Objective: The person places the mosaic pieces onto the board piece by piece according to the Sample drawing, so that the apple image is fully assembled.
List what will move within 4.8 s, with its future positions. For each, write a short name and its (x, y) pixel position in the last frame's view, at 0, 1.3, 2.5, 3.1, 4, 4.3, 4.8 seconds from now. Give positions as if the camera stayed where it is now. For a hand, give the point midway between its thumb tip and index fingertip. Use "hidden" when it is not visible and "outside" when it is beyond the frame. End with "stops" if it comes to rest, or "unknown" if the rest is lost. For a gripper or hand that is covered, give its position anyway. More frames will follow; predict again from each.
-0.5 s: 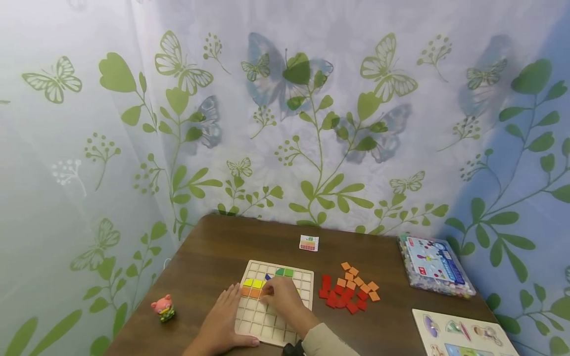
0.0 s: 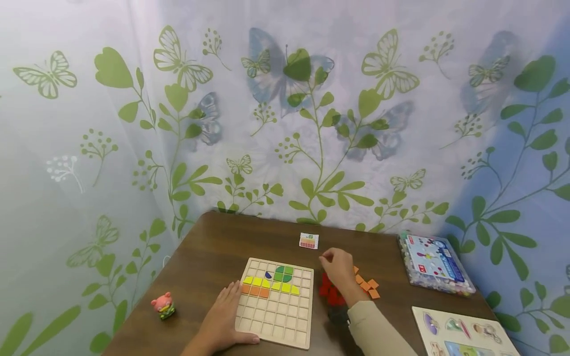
orange square tile: hidden (304, 273) (275, 294) stops
orange square tile: (350, 267) (350, 267) (350, 267) (351, 268) (323, 275) (294, 292) (285, 297)
right hand: (325, 260) (305, 281) (298, 286) (354, 272) (326, 276) (296, 294) (287, 302)

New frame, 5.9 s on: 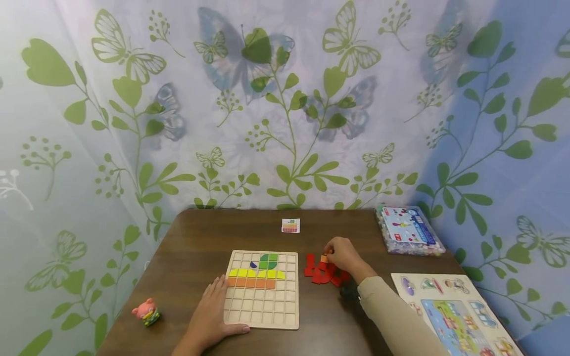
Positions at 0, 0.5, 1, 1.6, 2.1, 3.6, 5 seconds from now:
orange square tile: (328, 251) (326, 250) (310, 253) (280, 283) stops
orange square tile: (323, 259) (323, 259) (323, 259) (323, 259) (323, 259) (320, 257) (229, 292)
right hand: (331, 256) (330, 255) (314, 256) (282, 289) (282, 289) (323, 260) (229, 294)

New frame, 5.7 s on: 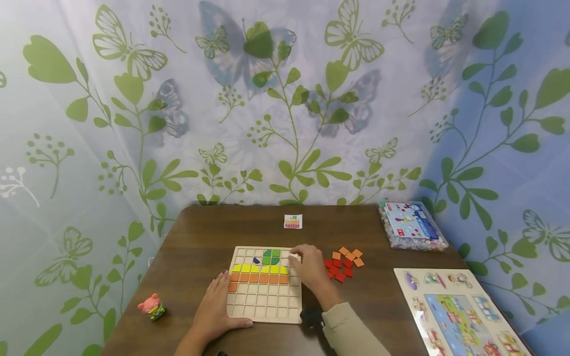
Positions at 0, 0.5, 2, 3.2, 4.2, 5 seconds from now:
orange square tile: (336, 255) (336, 255) (243, 286) stops
orange square tile: (344, 251) (344, 251) (344, 251) (344, 251) (334, 251) (263, 282)
right hand: (293, 256) (338, 259) (245, 291) (314, 252) (338, 255) (266, 290)

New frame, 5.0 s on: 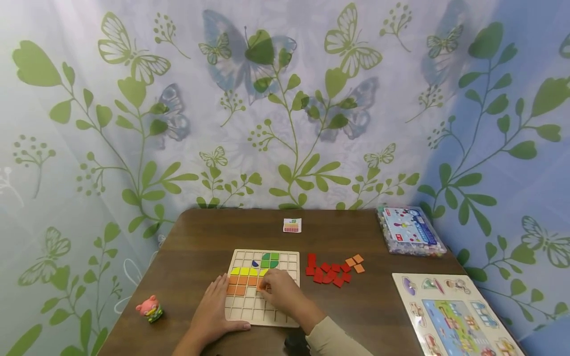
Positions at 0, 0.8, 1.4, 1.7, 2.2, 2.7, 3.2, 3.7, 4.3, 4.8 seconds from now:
orange square tile: (261, 285) (251, 290) stops
orange square tile: (350, 262) (350, 262) (349, 262) (349, 262) (348, 261) (335, 261) (288, 278) (262, 288) stops
right hand: (264, 292) (254, 295) (334, 257) (351, 262) (351, 265) (337, 265) (287, 282) (263, 293) (263, 296) (286, 272)

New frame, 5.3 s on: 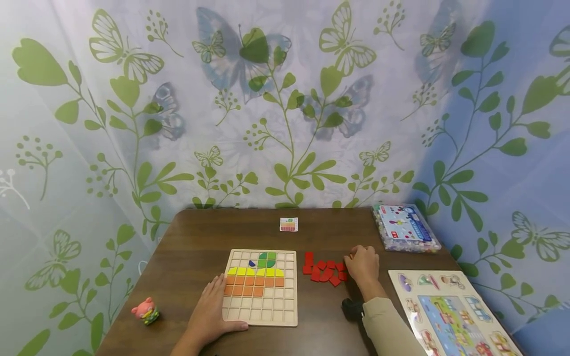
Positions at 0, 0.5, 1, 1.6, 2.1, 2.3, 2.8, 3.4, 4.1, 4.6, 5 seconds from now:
orange square tile: (350, 256) (346, 255) (288, 277) (268, 288) stops
orange square tile: (355, 266) (355, 266) (355, 266) (355, 266) (355, 266) (355, 266) (354, 266) (357, 269) (356, 270) (353, 269) (330, 270)
right hand: (354, 256) (346, 254) (289, 279) (268, 295) (270, 293) (280, 285) (351, 262) (356, 269) (356, 268) (353, 268) (332, 269)

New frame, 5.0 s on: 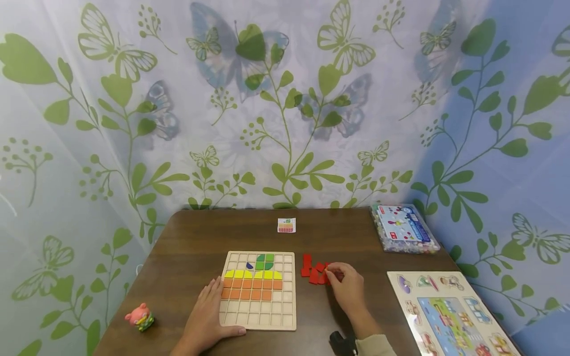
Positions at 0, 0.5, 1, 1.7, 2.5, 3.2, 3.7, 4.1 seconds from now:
orange square tile: (330, 272) (287, 288) (277, 295) stops
small bunch of red tiles: (307, 261) (307, 261) (307, 261) (307, 261) (305, 256) (256, 286) (225, 302) (221, 303)
right hand: (331, 272) (287, 292) (279, 300) (294, 278) (307, 259) (257, 287) (226, 307) (223, 308)

